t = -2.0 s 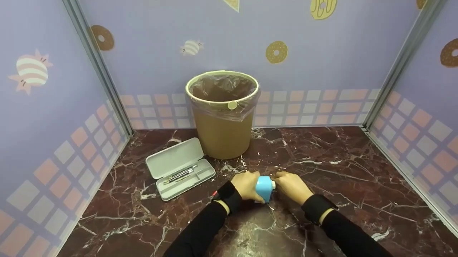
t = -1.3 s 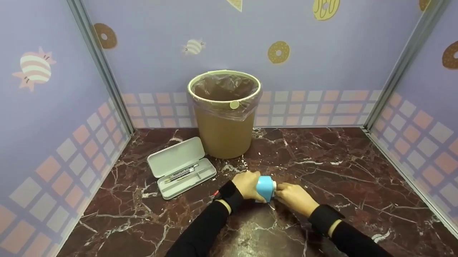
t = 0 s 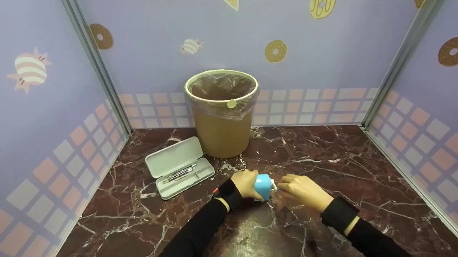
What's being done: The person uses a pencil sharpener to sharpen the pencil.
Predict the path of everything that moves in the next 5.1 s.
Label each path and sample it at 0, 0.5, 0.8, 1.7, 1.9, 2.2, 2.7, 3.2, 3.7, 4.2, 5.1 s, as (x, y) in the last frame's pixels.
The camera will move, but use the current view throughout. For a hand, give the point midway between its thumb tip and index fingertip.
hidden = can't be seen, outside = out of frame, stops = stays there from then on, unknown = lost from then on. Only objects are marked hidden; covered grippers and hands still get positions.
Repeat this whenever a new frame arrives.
right hand: (277, 189) (276, 176) (273, 169) (271, 177) (272, 180) (273, 186) (270, 192) (273, 196) (275, 194) (276, 183) (273, 168)

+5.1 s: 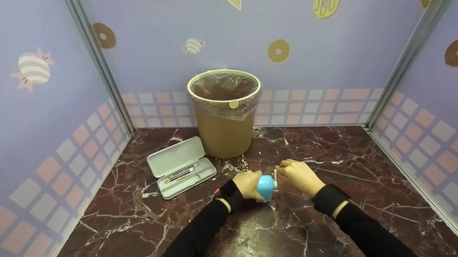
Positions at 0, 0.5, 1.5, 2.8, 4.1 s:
right hand: (275, 169) (274, 179) (274, 195) (278, 184) (278, 172)

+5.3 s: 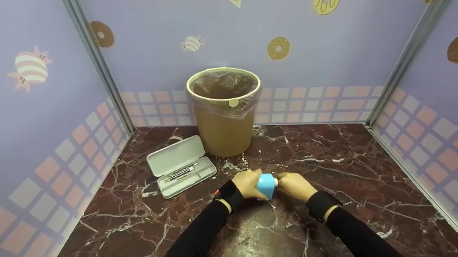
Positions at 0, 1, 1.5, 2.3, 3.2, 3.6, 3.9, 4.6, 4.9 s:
right hand: (275, 184) (276, 197) (278, 197) (279, 178) (274, 168) (273, 173) (274, 179) (276, 196) (277, 197)

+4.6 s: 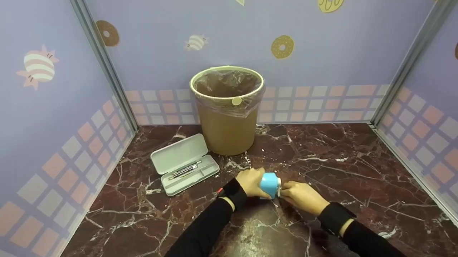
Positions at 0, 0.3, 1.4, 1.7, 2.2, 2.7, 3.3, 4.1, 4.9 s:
right hand: (279, 195) (279, 196) (282, 172) (280, 167) (277, 168) (277, 176) (278, 192) (281, 196) (283, 180)

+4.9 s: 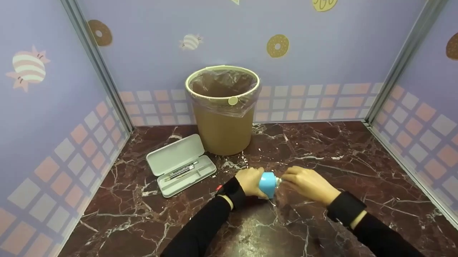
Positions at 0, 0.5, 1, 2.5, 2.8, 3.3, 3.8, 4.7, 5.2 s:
right hand: (280, 179) (277, 166) (275, 165) (275, 189) (276, 192) (279, 195) (281, 190) (278, 166) (275, 165)

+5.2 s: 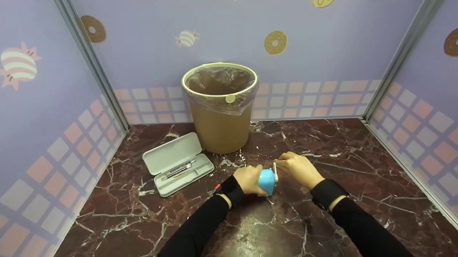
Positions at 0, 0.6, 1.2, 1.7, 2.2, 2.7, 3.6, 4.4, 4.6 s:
right hand: (273, 163) (274, 167) (272, 185) (276, 192) (280, 188) (279, 175) (272, 169) (274, 187) (275, 190)

